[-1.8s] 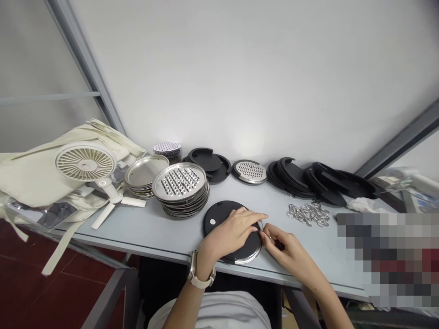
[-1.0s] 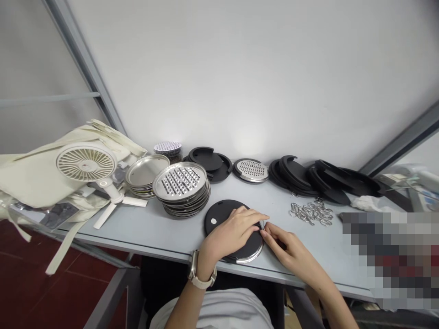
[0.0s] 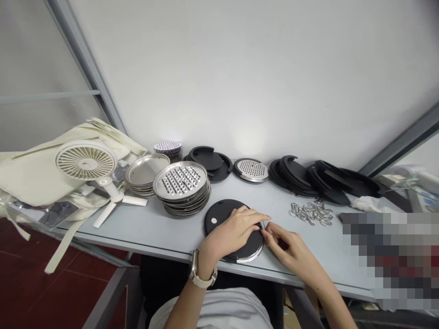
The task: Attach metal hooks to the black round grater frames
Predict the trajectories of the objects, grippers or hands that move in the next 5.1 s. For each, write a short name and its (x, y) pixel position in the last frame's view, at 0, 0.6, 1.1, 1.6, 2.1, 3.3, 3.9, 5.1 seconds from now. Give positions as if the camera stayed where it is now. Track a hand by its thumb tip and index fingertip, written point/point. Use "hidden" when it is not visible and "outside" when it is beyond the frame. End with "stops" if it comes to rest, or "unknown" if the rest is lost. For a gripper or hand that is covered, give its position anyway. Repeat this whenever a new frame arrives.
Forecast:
left hand: (260, 226)/(277, 218) (259, 227)/(277, 219) (258, 226)/(274, 218) (258, 225)/(268, 225) (258, 225)/(269, 223) (256, 224)/(262, 219) (256, 224)/(263, 217) (259, 224)/(270, 219)
right hand: (264, 234)/(272, 246) (265, 234)/(274, 245) (269, 234)/(280, 246) (266, 230)/(273, 242) (265, 232)/(273, 242) (264, 227)/(267, 237) (263, 228)/(262, 237) (264, 230)/(273, 240)

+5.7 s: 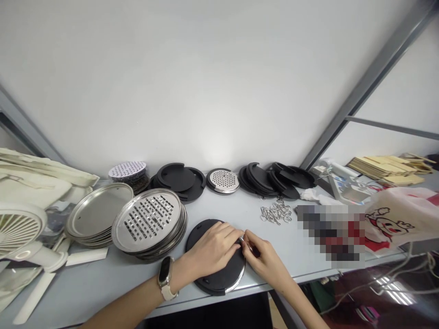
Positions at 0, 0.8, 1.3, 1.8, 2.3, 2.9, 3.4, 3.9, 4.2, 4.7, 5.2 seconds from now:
left hand: (239, 244)/(247, 239) (239, 244)/(242, 242) (239, 245)/(244, 242) (240, 246)/(244, 242) (239, 245)/(245, 238) (240, 248)/(245, 244) (240, 249)/(245, 243) (237, 244)/(241, 236) (237, 245)/(239, 239) (237, 245)/(238, 241) (236, 241)/(237, 234)
right hand: (244, 244)/(251, 252) (244, 244)/(250, 254) (244, 246)/(248, 256) (245, 245)/(247, 255) (243, 244)/(242, 250) (245, 247)/(247, 258) (245, 247)/(247, 258) (243, 243)/(244, 251) (243, 246)/(246, 255) (243, 244)/(247, 256) (244, 238)/(247, 250)

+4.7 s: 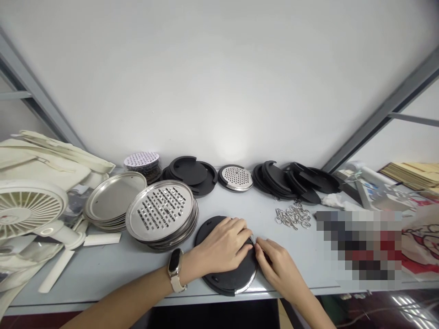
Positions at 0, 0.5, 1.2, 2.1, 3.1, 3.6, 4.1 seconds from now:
left hand: (250, 246)/(251, 242) (249, 242)/(251, 235) (250, 244)/(256, 238) (248, 245)/(256, 241) (249, 249)/(254, 232) (249, 247)/(254, 238) (248, 248)/(258, 234)

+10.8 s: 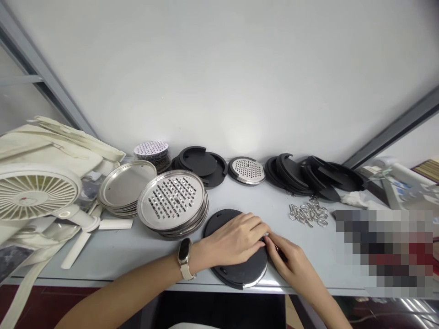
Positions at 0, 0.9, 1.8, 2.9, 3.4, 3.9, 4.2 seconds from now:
right hand: (267, 241)/(267, 251) (267, 241)/(260, 242) (268, 245)/(266, 253) (268, 240)/(262, 244) (268, 241)/(260, 242) (269, 240)/(263, 246) (267, 241)/(268, 252)

